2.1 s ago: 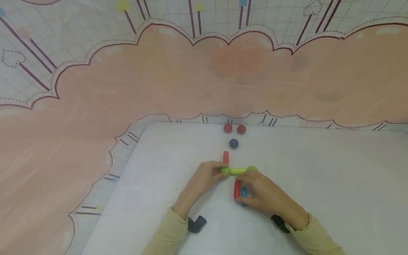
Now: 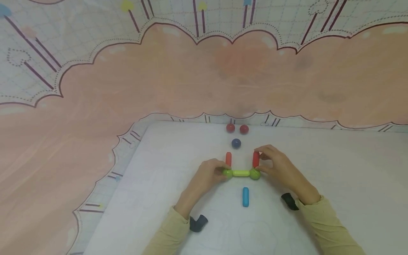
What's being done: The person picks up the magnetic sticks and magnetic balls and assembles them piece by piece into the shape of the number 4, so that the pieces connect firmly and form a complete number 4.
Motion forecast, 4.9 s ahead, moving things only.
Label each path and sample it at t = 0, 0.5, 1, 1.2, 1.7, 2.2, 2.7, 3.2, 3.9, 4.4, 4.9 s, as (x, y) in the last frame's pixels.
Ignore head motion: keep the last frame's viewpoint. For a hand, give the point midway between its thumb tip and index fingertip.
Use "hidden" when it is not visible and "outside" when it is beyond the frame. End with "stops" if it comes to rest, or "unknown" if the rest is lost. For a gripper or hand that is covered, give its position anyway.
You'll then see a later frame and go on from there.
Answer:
right hand: (251, 161) (251, 161) (251, 161) (250, 161) (250, 161) (250, 161) (250, 157) (248, 151) (246, 143) (243, 139) (241, 135)

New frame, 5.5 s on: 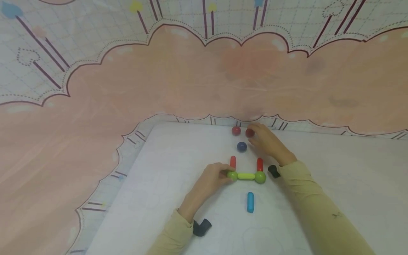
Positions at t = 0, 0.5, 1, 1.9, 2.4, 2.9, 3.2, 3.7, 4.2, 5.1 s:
red magnetic ball: (250, 132) (250, 133) (252, 137) (253, 138) (252, 138) (249, 138) (246, 139) (241, 141) (237, 144) (233, 151)
right hand: (244, 134) (244, 135) (246, 137) (248, 138) (247, 138) (244, 139) (240, 139) (235, 141) (232, 144) (227, 152)

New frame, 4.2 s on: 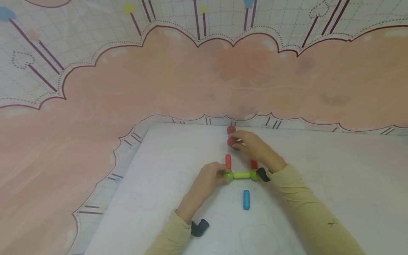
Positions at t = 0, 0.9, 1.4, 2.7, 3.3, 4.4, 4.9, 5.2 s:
red magnetic ball: (232, 142) (228, 150) stops
left hand: (225, 178) (225, 178) (226, 178) (225, 176) (226, 174) (249, 175) stops
right hand: (227, 143) (222, 151) (221, 150) (224, 149) (232, 145) (232, 136) (228, 133) (226, 134)

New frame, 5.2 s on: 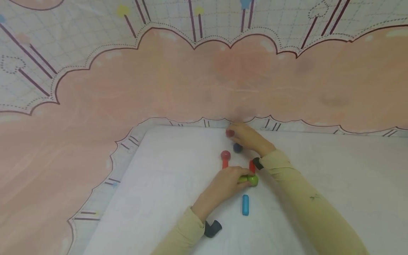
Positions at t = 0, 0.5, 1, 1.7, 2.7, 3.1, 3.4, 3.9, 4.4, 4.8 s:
red magnetic ball: (230, 133) (231, 133) (234, 135) (239, 136) (244, 140) (248, 145) (252, 149) (254, 152) (253, 155) (253, 156)
right hand: (225, 136) (227, 135) (229, 135) (233, 136) (238, 141) (242, 146) (245, 150) (247, 152) stops

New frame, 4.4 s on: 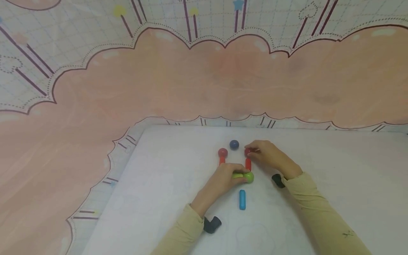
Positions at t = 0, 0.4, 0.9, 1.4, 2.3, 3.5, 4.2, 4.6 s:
right hand: (242, 152) (241, 153) (240, 153) (239, 153) (240, 155) (246, 169) (247, 180) (246, 186)

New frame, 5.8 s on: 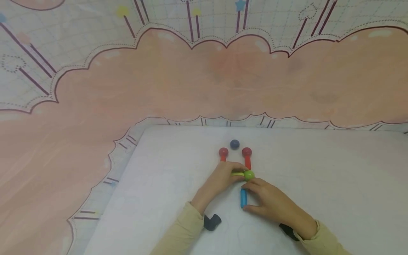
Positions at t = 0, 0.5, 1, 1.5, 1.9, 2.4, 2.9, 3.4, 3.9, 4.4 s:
blue magnetic stick: (244, 198) (244, 198) (247, 197) (251, 194) (251, 192) stops
right hand: (239, 199) (239, 199) (242, 197) (245, 194) (245, 191) (245, 190) (245, 190) (245, 190) (246, 183) (246, 174)

